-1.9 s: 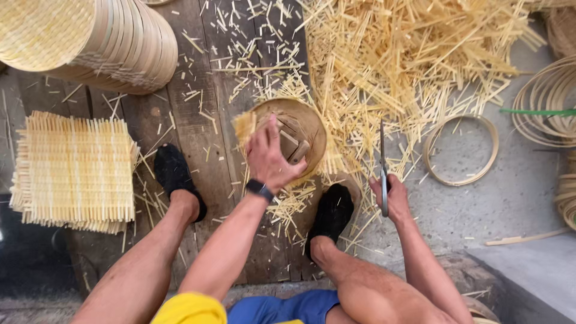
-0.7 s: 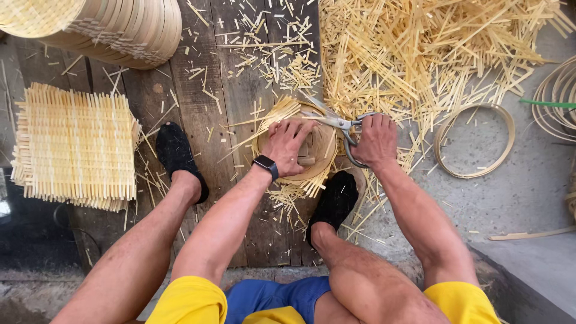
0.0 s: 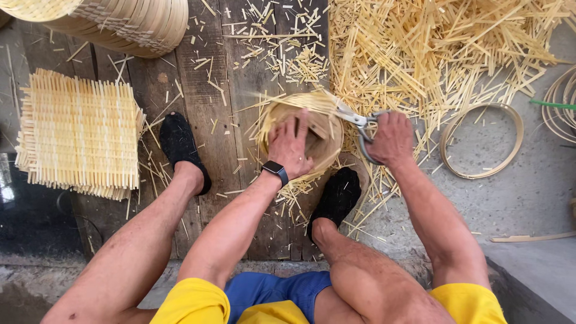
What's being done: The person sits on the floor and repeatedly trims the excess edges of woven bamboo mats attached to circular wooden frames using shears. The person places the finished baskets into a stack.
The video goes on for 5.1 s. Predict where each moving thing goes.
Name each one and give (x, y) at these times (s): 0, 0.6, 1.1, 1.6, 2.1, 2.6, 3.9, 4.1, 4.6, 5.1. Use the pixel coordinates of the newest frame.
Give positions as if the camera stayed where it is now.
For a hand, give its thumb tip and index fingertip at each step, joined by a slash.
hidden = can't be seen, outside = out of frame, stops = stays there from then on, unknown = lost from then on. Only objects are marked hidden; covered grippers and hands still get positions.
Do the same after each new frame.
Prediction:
large metal shears: (359, 121) (358, 124) (366, 120) (352, 121) (358, 116) (360, 120) (393, 149) (427, 74) (374, 100) (374, 100)
round wooden mold with block handle: (303, 136) (299, 133) (302, 130) (304, 137) (303, 133) (299, 132) (291, 118) (291, 127) (300, 143) (305, 151)
round woven bamboo basket: (301, 136) (298, 134) (301, 131) (303, 138) (302, 134) (299, 133) (291, 118) (291, 127) (300, 143) (305, 151)
left hand: (309, 162)/(304, 108) (304, 160)/(311, 109) (309, 162)/(298, 105) (297, 167)/(322, 114) (307, 160)/(313, 106) (321, 158)/(307, 106) (322, 130)/(294, 93) (321, 135)/(286, 103) (303, 107)/(297, 102) (307, 109)/(306, 101)
right hand: (368, 132)/(384, 128) (378, 130)/(386, 130) (384, 128)/(388, 125) (366, 130)/(382, 121) (373, 125)/(384, 123) (369, 125)/(382, 124) (397, 167)/(403, 163) (415, 91)/(435, 97) (358, 134)/(367, 125) (336, 134)/(343, 130)

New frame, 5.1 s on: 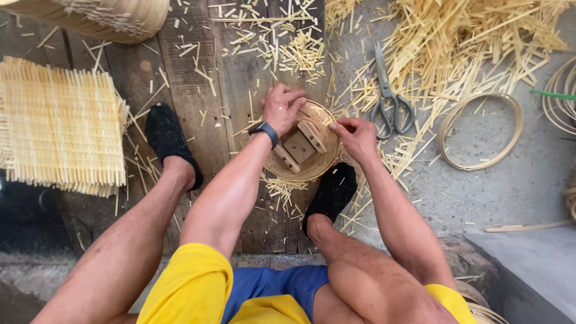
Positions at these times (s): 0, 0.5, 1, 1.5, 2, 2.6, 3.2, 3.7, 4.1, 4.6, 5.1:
round wooden mold with block handle: (300, 142) (306, 142) (305, 124) (318, 103) (317, 117) (399, 120) (399, 120) (397, 118) (390, 114) (297, 112) (297, 105)
round woven bamboo basket: (300, 142) (305, 143) (303, 125) (300, 107) (307, 106) (263, 108) (278, 44) outside outside stops
woven bamboo mat: (61, 123) (61, 123) (61, 123) (61, 123) (61, 123) (61, 123) (61, 123) (61, 123) (61, 123) (61, 123) (47, 110)
left hand: (302, 98)/(301, 90) (273, 129)/(267, 124) (281, 153)/(284, 151) (304, 139)/(283, 96) (291, 130)/(289, 103) (258, 95)/(241, 83) (241, 98)/(255, 89) outside (133, 48)/(130, 24) (227, 107)/(224, 89) (110, 139)/(92, 123)
right hand: (332, 126)/(340, 121) (338, 145)/(339, 145) (332, 145)/(330, 148) (323, 130)/(344, 101) (317, 131)/(327, 115) (383, 129)/(436, 104) (383, 131)/(437, 106) (382, 130)/(436, 105) (381, 125)/(425, 103) (321, 124)/(317, 120) (350, 126)/(343, 127)

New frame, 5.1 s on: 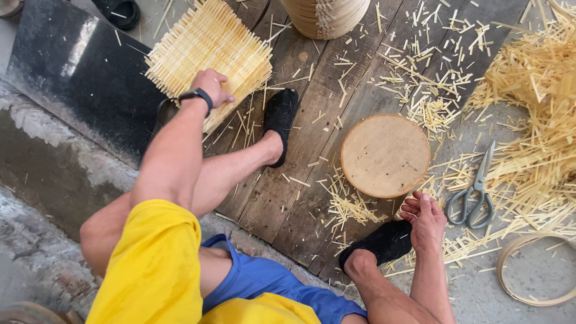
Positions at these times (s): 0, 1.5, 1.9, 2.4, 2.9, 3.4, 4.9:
woven bamboo mat: (210, 56) (390, 155) (391, 152) (396, 159) stops
thin bamboo hoop: (542, 270) (542, 270) (542, 270) (537, 272) outside (563, 233) (390, 161)
thin bamboo hoop: (542, 270) (542, 270) (542, 270) (526, 269) outside outside (451, 301)
left hand: (233, 100)/(227, 81) (340, 144)/(336, 132) (338, 143)/(334, 127) (311, 114)/(303, 98) (405, 169)/(408, 160) (434, 190)/(438, 170) (348, 133)/(346, 130)
right hand: (425, 197)/(415, 195) (414, 184)/(418, 181) (459, 197)/(463, 198) (492, 270)/(496, 267) outside (521, 283)/(519, 278) (433, 177)/(440, 174)

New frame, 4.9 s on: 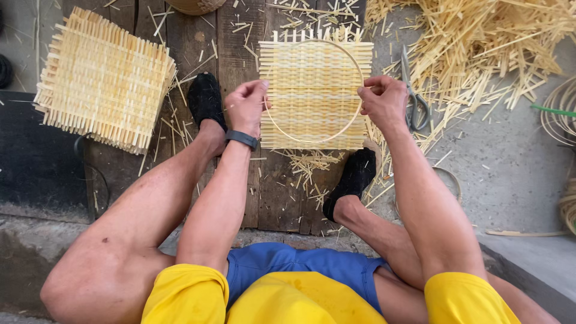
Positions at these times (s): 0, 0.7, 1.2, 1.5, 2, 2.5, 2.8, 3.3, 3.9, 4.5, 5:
woven bamboo mat: (314, 92) (314, 92) (314, 92) (314, 92) (314, 92) (314, 92) (324, 75) (323, 73) (317, 80) (321, 85) (330, 90)
thin bamboo hoop: (313, 91) (315, 94) (321, 91) (323, 89) (321, 90) (317, 92) (321, 82) (322, 79) (317, 82) (320, 87) (329, 92)
left hand: (266, 84)/(264, 83) (273, 97)/(267, 93) (278, 89)/(275, 82) (278, 89)/(276, 83) (280, 92)/(276, 86) (279, 93)/(271, 86) (324, 49)/(324, 38) (324, 49)/(322, 44) (324, 46)/(313, 60) (300, 57)/(296, 69) (323, 68)/(310, 66)
right hand: (361, 89)/(366, 84) (356, 100)/(359, 98) (359, 99)/(365, 89) (360, 95)/(364, 89) (359, 97)/(361, 93) (348, 97)/(361, 84) (298, 134)/(299, 83) (304, 128)/(301, 85) (335, 49)/(338, 67) (304, 47)/(314, 57) (433, 79)/(441, 75)

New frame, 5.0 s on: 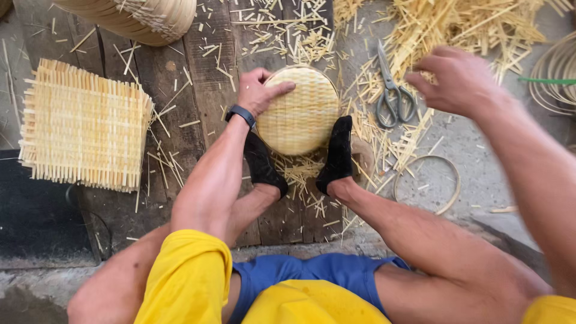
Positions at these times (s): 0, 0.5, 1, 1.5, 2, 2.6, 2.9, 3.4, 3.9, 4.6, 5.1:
large metal shears: (390, 85) (387, 91) (393, 118) (347, 106) (373, 115) (362, 121) (349, 108) (368, 98) (333, 109) (356, 109) (353, 104)
round wooden mold with block handle: hidden (293, 110) (297, 105) (293, 101) (297, 106) (297, 107) (300, 108) (300, 109) (300, 114) (311, 111) (309, 110)
thin bamboo hoop: (298, 111) (294, 112) (297, 106) (293, 102) (297, 106) (297, 108) (300, 109) (300, 110) (299, 114) (310, 112) (308, 111)
left hand: (292, 82)/(279, 80) (279, 145)/(286, 138) (315, 115)/(276, 74) (313, 114)/(277, 74) (312, 129)/(294, 76) (322, 123)/(284, 78) (326, 120)/(285, 83) (317, 136)/(303, 82) (298, 139)/(307, 93) (321, 129)/(306, 90) (309, 136)/(317, 90)
right hand: (408, 78)/(419, 70) (386, 121)/(401, 108) (376, 135)/(386, 135) (336, 123)/(345, 131) (361, 130)/(370, 139) (356, 137)/(374, 133) (363, 124)/(373, 116) (378, 114)/(388, 116) (329, 125)/(343, 130) (366, 125)/(378, 119) (371, 112)/(380, 114)

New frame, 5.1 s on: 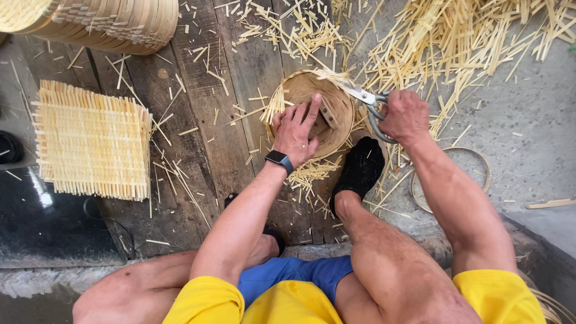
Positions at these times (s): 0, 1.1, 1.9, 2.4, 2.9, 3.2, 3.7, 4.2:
large metal shears: (367, 98) (368, 95) (367, 97) (356, 95) (352, 99) (365, 104) (370, 92) (416, 67)
round wooden mold with block handle: (312, 114) (310, 119) (308, 121) (312, 124) (309, 128) (304, 131) stops
woven bamboo mat: (311, 115) (309, 120) (308, 122) (312, 125) (309, 129) (304, 132) stops
thin bamboo hoop: (311, 115) (309, 120) (308, 122) (312, 125) (309, 129) (304, 132) stops
left hand: (315, 140)/(318, 94) (320, 147)/(304, 93) (301, 155)/(321, 103) (320, 149)/(319, 97) (302, 153)/(330, 122) (328, 149)/(311, 105) (314, 159)/(326, 122) (301, 96)/(293, 93)
right hand: (388, 107)/(398, 109) (377, 116)/(397, 91) (378, 109)/(395, 98) (367, 113)/(387, 94) (371, 109)/(384, 102) (372, 114)/(392, 98) (382, 106)/(393, 114) (342, 125)/(349, 115)

